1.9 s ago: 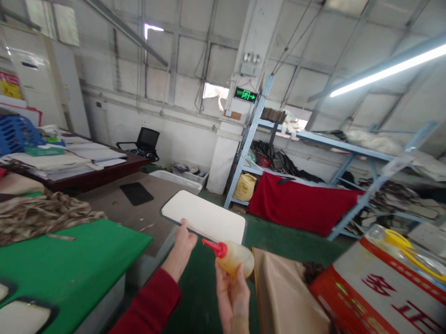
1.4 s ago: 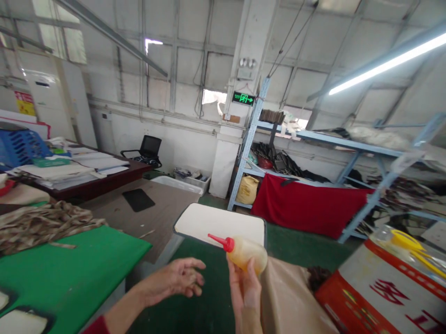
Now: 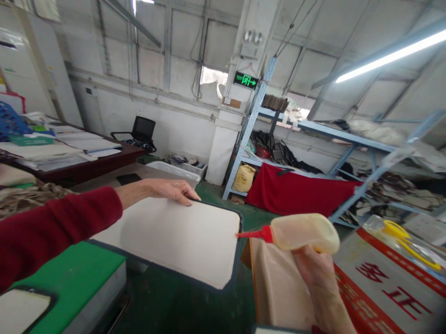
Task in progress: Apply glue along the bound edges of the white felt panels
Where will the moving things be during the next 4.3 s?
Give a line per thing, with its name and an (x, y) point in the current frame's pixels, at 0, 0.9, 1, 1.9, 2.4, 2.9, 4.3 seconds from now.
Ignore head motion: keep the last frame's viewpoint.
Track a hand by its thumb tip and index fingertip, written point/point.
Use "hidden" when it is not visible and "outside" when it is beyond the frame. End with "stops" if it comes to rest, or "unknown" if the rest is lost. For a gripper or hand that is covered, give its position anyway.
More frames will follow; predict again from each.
glue squeeze bottle with red nozzle: (300, 233) (306, 251) (307, 255) (310, 266) (303, 268) (295, 263) (276, 253)
white felt panel with dark bound edge: (174, 237) (177, 237) (175, 238) (161, 233) (166, 241) (170, 249) (171, 258)
left hand: (187, 207)/(203, 201) (187, 207)/(201, 201) (185, 206)/(199, 200) (181, 209)/(190, 210) (184, 212)/(193, 212) (186, 217)/(195, 216) (188, 220)/(193, 219)

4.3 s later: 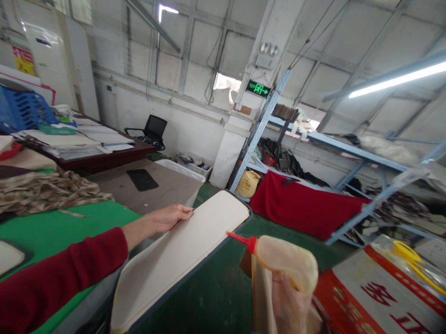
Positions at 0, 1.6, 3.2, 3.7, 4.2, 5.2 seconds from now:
glue squeeze bottle with red nozzle: (282, 260) (265, 276) (304, 241) (311, 227) (297, 236) (298, 236)
white felt panel with dark bound edge: (180, 253) (195, 222) (181, 230) (171, 237) (182, 241) (179, 241)
left hand: (199, 218)/(202, 218) (197, 199)/(191, 198) (191, 198)/(194, 198) (186, 202)/(194, 198) (196, 204)/(202, 203) (193, 206)/(200, 204)
right hand: (283, 266)/(291, 257) (265, 287)/(269, 262) (303, 246)/(306, 234) (311, 232)/(320, 214) (294, 242)/(308, 229) (292, 243)/(312, 227)

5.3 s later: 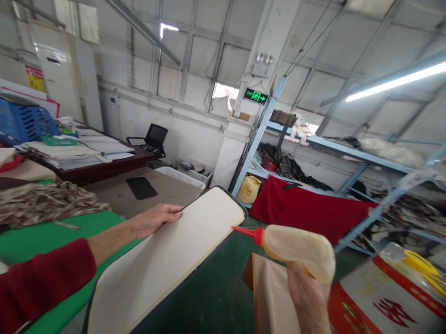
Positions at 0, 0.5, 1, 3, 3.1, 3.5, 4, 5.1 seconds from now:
glue squeeze bottle with red nozzle: (294, 250) (314, 247) (304, 240) hidden (288, 292) (262, 249) (235, 241) (209, 215)
white felt panel with dark bound edge: (171, 255) (166, 255) (163, 255) (199, 231) (198, 233) (184, 239) (162, 220) (148, 205)
left hand: (187, 216)/(195, 214) (184, 214)/(192, 212) (182, 216)/(191, 214) (196, 205)/(194, 204) (194, 206)/(192, 206) (182, 208)/(179, 208) (157, 196)/(159, 194) (144, 183)/(143, 183)
right hand: (291, 259)/(311, 239) (311, 256)/(322, 239) (306, 248)/(314, 223) unknown

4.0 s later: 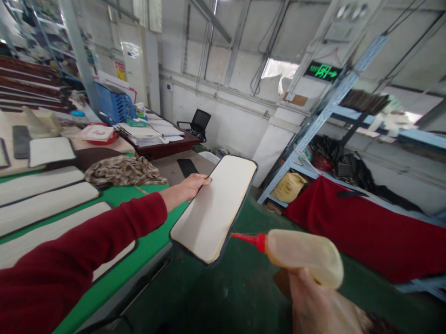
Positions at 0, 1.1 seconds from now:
glue squeeze bottle with red nozzle: (300, 254) (272, 217)
white felt panel with dark bound edge: (216, 207) (203, 189)
left hand: (213, 182)/(215, 182) (201, 168)/(200, 167)
right hand: (295, 265)/(302, 245) (265, 215)/(281, 204)

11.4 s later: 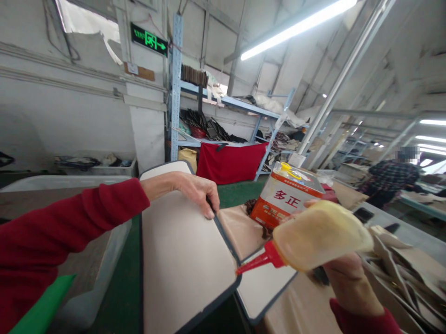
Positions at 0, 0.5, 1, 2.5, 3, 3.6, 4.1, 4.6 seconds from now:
glue squeeze bottle with red nozzle: (317, 237) hidden hidden (299, 245) (300, 249) (298, 242) (293, 236) (280, 229)
white felt panel with dark bound edge: (183, 252) (178, 241) (170, 240) (161, 249) (163, 243) (160, 233) (169, 244) (168, 252)
left hand: (210, 221)/(216, 222) (201, 212)/(204, 214) (193, 208)/(190, 212) (187, 212)/(183, 217) (187, 208)/(183, 213) (188, 201)/(182, 206) (192, 206)/(186, 207) (191, 204)/(186, 208)

